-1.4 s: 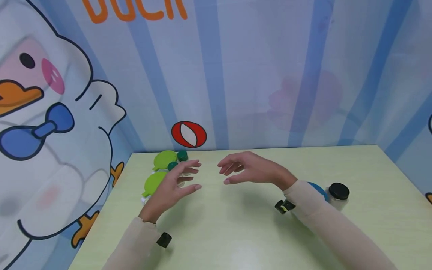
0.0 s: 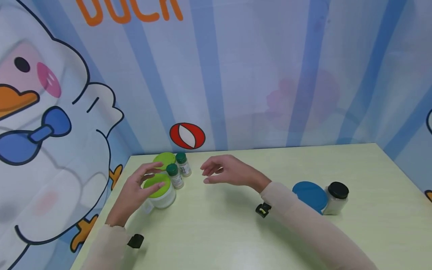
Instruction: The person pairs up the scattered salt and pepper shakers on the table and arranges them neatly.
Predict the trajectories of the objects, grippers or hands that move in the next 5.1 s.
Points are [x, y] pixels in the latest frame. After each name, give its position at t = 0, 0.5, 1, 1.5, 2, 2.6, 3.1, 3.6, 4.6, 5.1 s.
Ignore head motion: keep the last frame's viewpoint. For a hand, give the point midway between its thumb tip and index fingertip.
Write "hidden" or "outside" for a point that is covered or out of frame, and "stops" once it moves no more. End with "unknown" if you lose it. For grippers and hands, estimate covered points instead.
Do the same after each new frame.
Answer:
left hand: [167, 170] [164, 173] [165, 176] [165, 179] [165, 181] stops
right hand: [203, 173] [200, 174] [193, 172] [189, 171] [186, 169] [180, 168] [178, 169] [177, 170] [177, 175] [177, 175]

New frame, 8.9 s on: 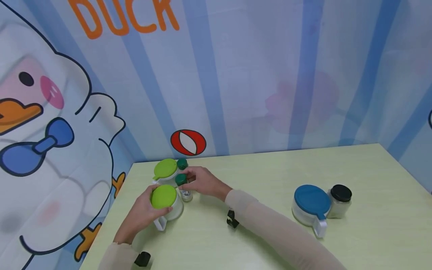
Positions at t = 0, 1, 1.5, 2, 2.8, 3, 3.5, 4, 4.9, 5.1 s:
white pot with lime green lid: [167, 202] [176, 196] [183, 195] [192, 193] [204, 192] [206, 192] [212, 193] [221, 195] [235, 197] [238, 197]
small shaker with green cap: [184, 187] [198, 187] [211, 189] [223, 188] [242, 190] [248, 190] [259, 192] [265, 194] [274, 194] [275, 193]
left hand: [170, 190] [180, 185] [187, 184] [194, 182] [206, 183] [208, 183] [215, 184] [222, 185] [235, 187] [238, 187]
right hand: [181, 179] [194, 180] [206, 183] [219, 181] [236, 182] [242, 182] [253, 182] [257, 184] [266, 183] [267, 184]

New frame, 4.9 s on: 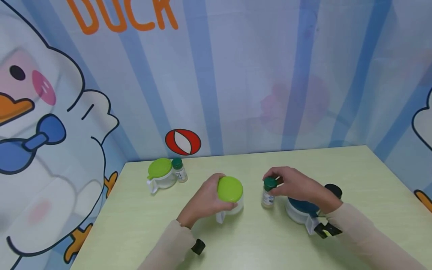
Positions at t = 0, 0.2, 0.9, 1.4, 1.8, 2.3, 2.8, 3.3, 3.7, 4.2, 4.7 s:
white pot with lime green lid: [230, 196] [233, 196] [243, 198] [248, 200] stops
left hand: [231, 186] [233, 186] [242, 187] [246, 190] [248, 190] [246, 187] [247, 187] [247, 187] [247, 188] [247, 188] [238, 180]

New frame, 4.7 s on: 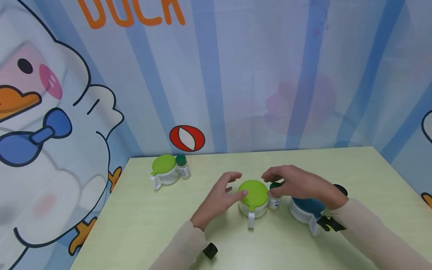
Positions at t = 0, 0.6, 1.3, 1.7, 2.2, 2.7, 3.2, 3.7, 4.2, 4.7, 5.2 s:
left hand: [242, 178] [222, 172] [196, 162] [184, 155] [178, 154] [172, 154] [169, 156] [168, 158] [170, 161] [171, 165] [173, 166]
right hand: [260, 182] [250, 177] [225, 161] [212, 158] [203, 156] [192, 155] [187, 154] [182, 156] [184, 159] [183, 161] [184, 164]

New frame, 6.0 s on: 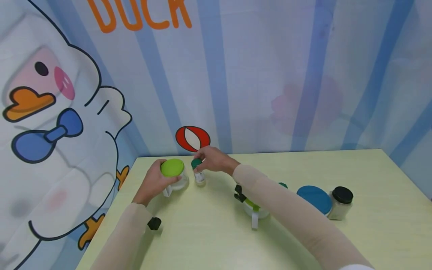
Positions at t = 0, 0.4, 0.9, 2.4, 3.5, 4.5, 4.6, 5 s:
white pot with lime green lid: [175, 175] [176, 174] [179, 175] [191, 183] [204, 193] [211, 199] stops
small shaker with green cap: [198, 173] [201, 171] [204, 173] [219, 184] [226, 194] [230, 197] stops
left hand: [177, 166] [179, 166] [181, 166] [194, 174] [205, 184] [211, 189] stops
right hand: [195, 164] [197, 164] [200, 166] [215, 176] [222, 186] [226, 190] stops

